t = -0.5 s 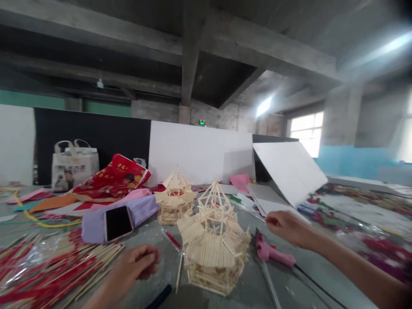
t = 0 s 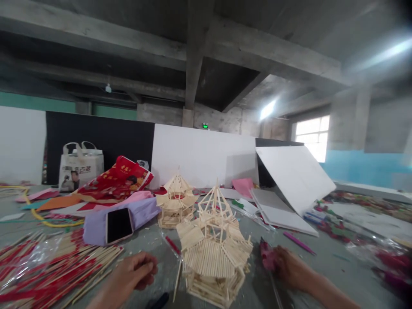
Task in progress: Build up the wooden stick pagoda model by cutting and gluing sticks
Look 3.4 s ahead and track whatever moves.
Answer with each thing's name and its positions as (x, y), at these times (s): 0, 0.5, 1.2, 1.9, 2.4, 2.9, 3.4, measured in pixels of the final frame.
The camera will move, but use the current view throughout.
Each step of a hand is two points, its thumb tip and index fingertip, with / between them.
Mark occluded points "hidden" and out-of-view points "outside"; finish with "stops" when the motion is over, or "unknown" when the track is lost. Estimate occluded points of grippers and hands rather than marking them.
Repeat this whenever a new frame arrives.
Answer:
pink hot glue gun: (268, 256) (278, 192) (244, 187) (244, 187) (243, 186) (241, 186) (240, 184)
right hand: (279, 268)/(274, 267) (279, 195)/(269, 202) (242, 194)/(252, 207) (241, 194)/(252, 205) (240, 192)/(250, 202) (237, 193)/(249, 204) (236, 192)/(247, 202)

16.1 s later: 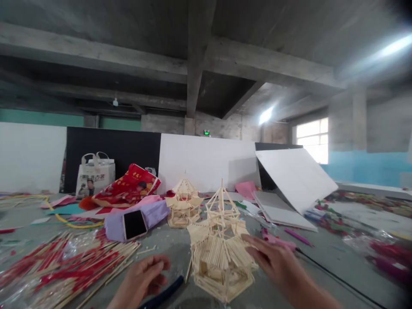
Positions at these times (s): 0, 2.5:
right hand: (255, 251)/(245, 239) (267, 178)/(260, 175)

